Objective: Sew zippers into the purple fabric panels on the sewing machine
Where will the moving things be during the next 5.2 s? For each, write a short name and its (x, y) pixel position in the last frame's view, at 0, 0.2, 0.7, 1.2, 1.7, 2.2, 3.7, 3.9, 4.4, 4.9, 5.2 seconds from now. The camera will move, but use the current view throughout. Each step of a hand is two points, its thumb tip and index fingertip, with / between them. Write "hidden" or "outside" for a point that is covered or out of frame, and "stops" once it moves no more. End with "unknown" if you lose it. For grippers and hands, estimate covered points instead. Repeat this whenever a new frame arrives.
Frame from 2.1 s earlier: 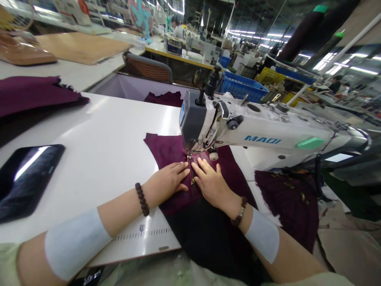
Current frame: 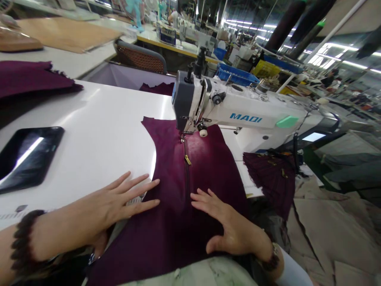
purple fabric panel with zipper and black lining: (188, 191) (188, 194) (206, 172) (205, 172) (202, 170) (202, 175) (190, 189) (190, 187) (190, 183) (189, 181) (189, 180)
left hand: (121, 245)/(158, 205) (147, 213)/(168, 214) (179, 198)/(183, 190) (192, 199)/(188, 205) (194, 201)/(188, 209) (167, 157)/(170, 161) (182, 212)/(186, 189) (184, 209)/(186, 188) (183, 209)/(185, 186) (183, 208)/(186, 187) (182, 206)/(186, 185)
right hand: (201, 255)/(190, 203) (194, 270)/(186, 205) (219, 203)/(206, 195) unknown

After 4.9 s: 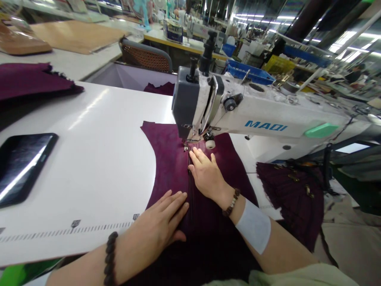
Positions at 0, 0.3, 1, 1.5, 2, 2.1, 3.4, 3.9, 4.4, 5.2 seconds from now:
purple fabric panel with zipper and black lining: (193, 199) (192, 197) (191, 196) (191, 196) (191, 194) (191, 192) (190, 181) (191, 178) (190, 165) (189, 153)
left hand: (185, 234)/(189, 206) (184, 230)/(189, 203) (185, 225)/(188, 198) (186, 224)/(188, 197) (185, 216)/(188, 190) (185, 213)/(188, 188) (183, 203)/(189, 187) (183, 198)/(189, 183) (183, 184)/(189, 171) (185, 172)/(189, 159)
right hand: (191, 166)/(189, 152) (190, 164)/(188, 151) (192, 170)/(186, 157) (193, 176)/(188, 162) (191, 171)/(188, 157) (191, 170)/(188, 156) (195, 183)/(189, 169) (196, 180)/(189, 167) (196, 166)/(189, 156) (193, 153)/(188, 147)

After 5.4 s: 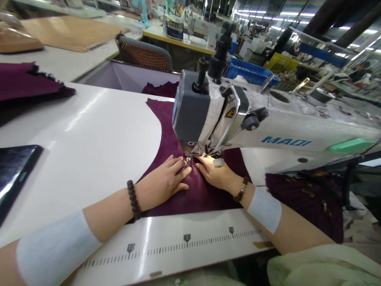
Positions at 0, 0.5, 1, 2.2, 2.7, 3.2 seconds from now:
purple fabric panel with zipper and black lining: (193, 164) (193, 163) (193, 163) (199, 187) (194, 190) (195, 190)
left hand: (188, 185)/(192, 170) (189, 180)/(192, 165) (189, 179)/(191, 166) (192, 189)/(186, 168) (195, 194)/(186, 166) (195, 193)/(188, 164)
right hand: (197, 163)/(191, 159) (197, 160)/(195, 162) (199, 160)/(195, 162) (200, 181)/(198, 165) (194, 177)/(192, 162) (196, 176)/(191, 162)

